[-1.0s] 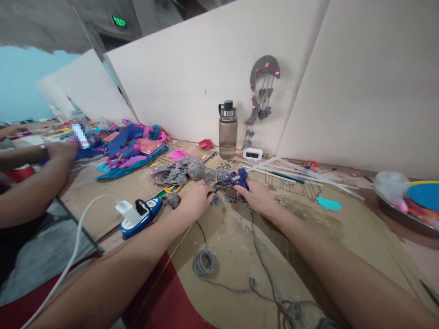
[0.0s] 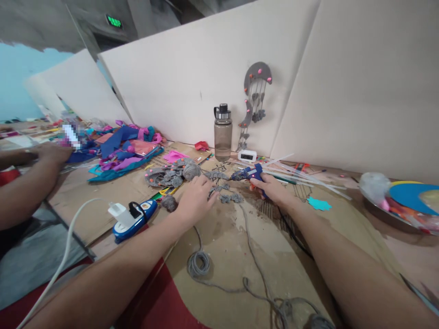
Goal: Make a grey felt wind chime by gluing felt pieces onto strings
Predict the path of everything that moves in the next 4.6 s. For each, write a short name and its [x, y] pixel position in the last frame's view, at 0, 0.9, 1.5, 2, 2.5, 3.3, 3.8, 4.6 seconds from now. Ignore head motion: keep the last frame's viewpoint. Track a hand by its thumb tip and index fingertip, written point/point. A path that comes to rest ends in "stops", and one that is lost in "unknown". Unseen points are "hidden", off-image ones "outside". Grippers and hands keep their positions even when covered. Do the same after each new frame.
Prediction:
left hand: [217, 192]/[215, 187] [233, 202]/[228, 190] stops

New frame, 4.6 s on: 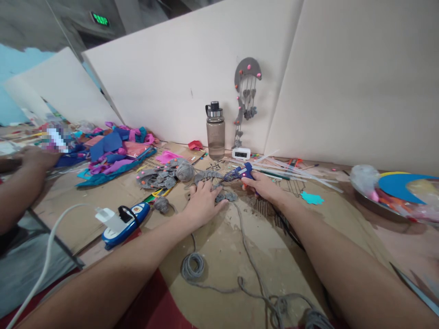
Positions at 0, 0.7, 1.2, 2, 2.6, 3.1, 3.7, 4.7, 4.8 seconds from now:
blue hot glue gun: [243, 171] [243, 171] [245, 170] [248, 170] [243, 175] [253, 179] stops
left hand: [227, 200]/[222, 189] [226, 200]/[221, 190] [227, 200]/[222, 189] [211, 181]/[211, 183] [216, 180]/[221, 180] [216, 181]/[218, 184] [217, 181]/[218, 182] [214, 182]/[216, 185] [213, 183]/[216, 186]
right hand: [242, 179]/[243, 185] [243, 180]/[244, 185] [243, 178]/[244, 182] [246, 176]/[248, 178] [243, 177]/[247, 175] [223, 190]/[224, 184] stops

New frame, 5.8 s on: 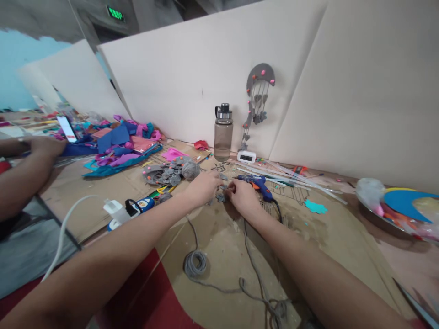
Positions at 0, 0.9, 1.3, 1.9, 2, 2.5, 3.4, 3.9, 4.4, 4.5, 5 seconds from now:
blue hot glue gun: [259, 183] [259, 183] [259, 183] [259, 183] [259, 183] [259, 183] [259, 183] [255, 181] [255, 177] [252, 176] [251, 181]
left hand: [218, 186]/[222, 189] [217, 193]/[223, 193] [217, 194]/[222, 193] [216, 196]/[224, 192] [216, 196]/[224, 192] [218, 196]/[223, 193] [217, 197]/[223, 194] [218, 196]/[222, 194] [223, 198]/[223, 194] stops
right hand: [228, 191]/[228, 190] [229, 191]/[228, 192] [229, 190]/[228, 193] [228, 191]/[228, 193] [228, 191]/[228, 192] [228, 190]/[225, 187] [247, 176]/[245, 171] [256, 190]/[259, 190] [255, 185]/[253, 183] [253, 183]/[253, 185] [252, 184]/[258, 198]

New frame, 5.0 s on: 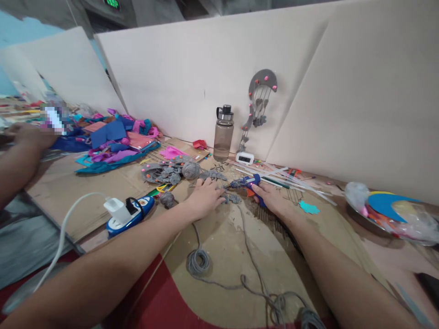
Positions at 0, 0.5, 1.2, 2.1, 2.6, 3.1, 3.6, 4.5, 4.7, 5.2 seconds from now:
blue hot glue gun: [251, 182] [253, 180] [251, 181] [254, 179] [245, 180] [241, 181] [241, 182] [244, 180] [239, 181] [232, 182]
grey felt moon wind chime: [224, 185] [224, 184] [223, 185] [225, 183] [222, 184] [221, 183] [220, 183] [218, 182] stops
left hand: [225, 199]/[223, 194] [225, 199]/[223, 194] [225, 199]/[223, 193] [221, 191]/[220, 192] [212, 195]/[216, 192] [212, 196]/[215, 193] [212, 196]/[214, 193] [201, 186]/[201, 189] [199, 190]/[203, 190] [203, 195]/[206, 194]
right hand: [251, 185]/[256, 198] [253, 183]/[256, 196] [252, 184]/[256, 197] [255, 182]/[256, 193] [245, 184]/[249, 196] [242, 185]/[246, 198] [241, 186]/[245, 198] [243, 185]/[245, 196] [237, 186]/[240, 197] [231, 187]/[234, 195]

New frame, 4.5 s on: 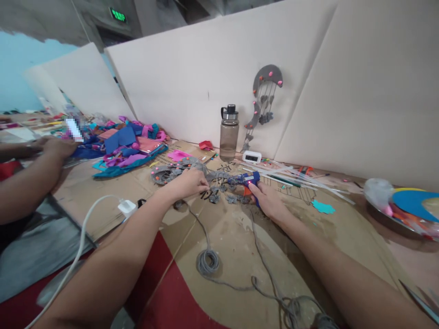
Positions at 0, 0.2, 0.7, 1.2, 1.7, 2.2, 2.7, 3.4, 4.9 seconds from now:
blue hot glue gun: [251, 179] [246, 181] [239, 182] [266, 175] [261, 180] [278, 197] [285, 207] stops
grey felt moon wind chime: [224, 183] [223, 183] [221, 182] [222, 183] [223, 183] [222, 183] [219, 185] [218, 184] [214, 169]
left hand: [208, 187]/[208, 190] [206, 191]/[210, 191] [210, 196]/[213, 195] unknown
right hand: [250, 184]/[253, 196] [244, 186]/[248, 197] [238, 187]/[241, 195] [264, 176]/[262, 189] [261, 183]/[261, 198] [278, 195]/[279, 207] [301, 210]/[296, 215] [306, 217]/[300, 215] unknown

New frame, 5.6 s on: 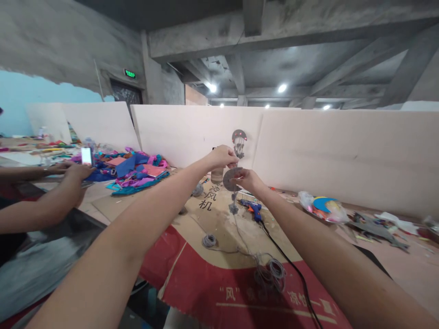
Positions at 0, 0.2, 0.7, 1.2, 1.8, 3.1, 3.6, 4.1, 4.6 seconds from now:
grey felt moon wind chime: [231, 178] [235, 174] [239, 169] [236, 166] [226, 179] [230, 182] [221, 197] [221, 201] [219, 204]
left hand: [237, 162]/[236, 165] [240, 154]/[239, 159] [237, 172]/[234, 173] [231, 167]/[229, 168] [226, 175]/[225, 177] [228, 178]/[225, 180] [223, 192]/[220, 193] [221, 199]/[220, 194] [214, 194]/[214, 193]
right hand: [229, 180]/[234, 178] [234, 173]/[241, 177] [239, 168]/[243, 172] [225, 189]/[227, 183] [238, 206]/[237, 203] [262, 215]/[263, 217] [268, 217]/[272, 215] stops

